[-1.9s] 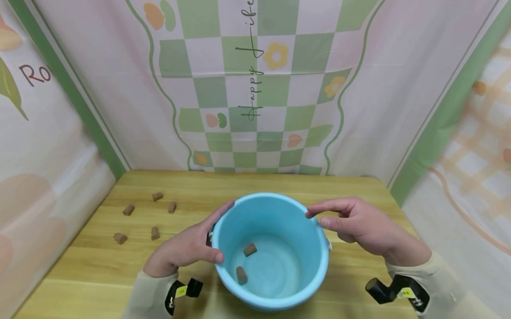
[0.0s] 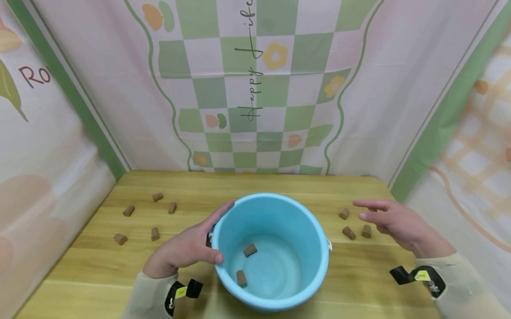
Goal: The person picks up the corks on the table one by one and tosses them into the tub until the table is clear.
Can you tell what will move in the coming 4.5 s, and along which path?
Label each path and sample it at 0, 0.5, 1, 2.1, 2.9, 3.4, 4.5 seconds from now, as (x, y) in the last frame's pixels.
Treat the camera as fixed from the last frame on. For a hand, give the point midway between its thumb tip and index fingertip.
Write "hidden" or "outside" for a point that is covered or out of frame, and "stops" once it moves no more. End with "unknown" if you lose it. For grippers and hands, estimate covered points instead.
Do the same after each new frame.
right hand: (367, 208) (385, 205) (391, 214) (379, 227) (376, 228) (374, 226) (379, 223)

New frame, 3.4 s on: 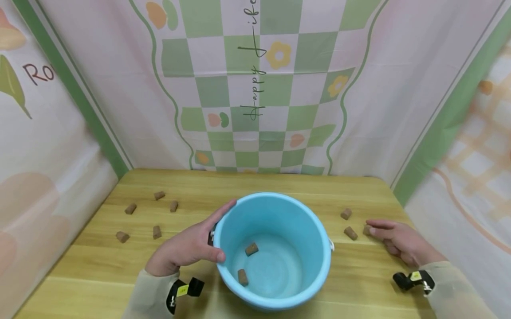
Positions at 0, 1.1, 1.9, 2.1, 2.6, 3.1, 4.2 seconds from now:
brown cork: (368, 230) (369, 229) (369, 228) (370, 228) (371, 228) (372, 228) (381, 210)
right hand: (377, 227) (381, 224) (382, 224) (381, 224) (382, 225) (384, 224) (396, 208)

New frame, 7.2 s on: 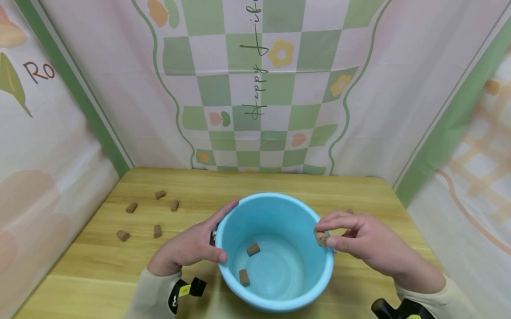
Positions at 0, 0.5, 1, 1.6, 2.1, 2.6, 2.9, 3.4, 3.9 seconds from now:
brown cork: (322, 239) (318, 243) (292, 283) stops
right hand: (331, 236) (329, 239) (336, 241) (346, 236) (364, 214) (375, 203) (378, 204) (375, 216) (376, 221)

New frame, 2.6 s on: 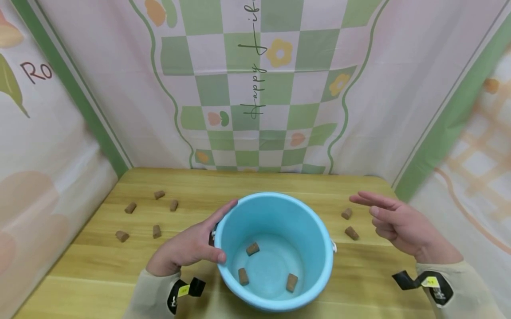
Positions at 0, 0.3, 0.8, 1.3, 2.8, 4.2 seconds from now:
right hand: (374, 202) (377, 203) (374, 215) (375, 220) (365, 226) (360, 228)

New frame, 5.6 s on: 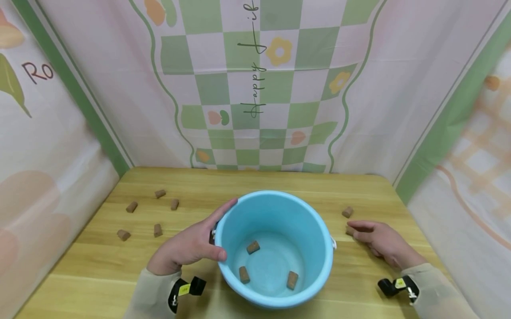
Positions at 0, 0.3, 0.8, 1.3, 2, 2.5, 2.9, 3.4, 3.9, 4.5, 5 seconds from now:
brown cork: (351, 231) (351, 231) (352, 230) (353, 230) (359, 230) (354, 215) (351, 212) (344, 209) (331, 208) (321, 210) (317, 215)
right hand: (360, 226) (360, 226) (362, 227) (364, 226) (368, 227) (366, 213) (361, 209) (356, 207) (341, 207) (334, 210) (331, 213)

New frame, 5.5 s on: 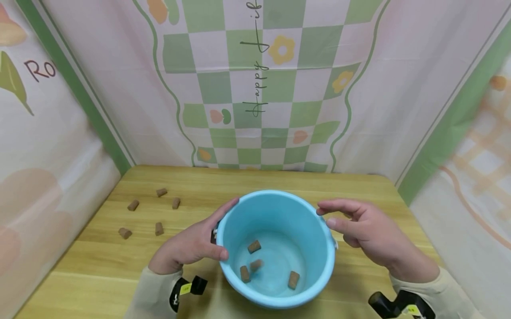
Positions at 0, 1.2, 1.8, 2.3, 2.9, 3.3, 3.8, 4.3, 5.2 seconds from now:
right hand: (334, 215) (353, 203) (362, 198) (367, 197) (374, 196) (378, 200) (383, 210) (379, 208) (362, 207)

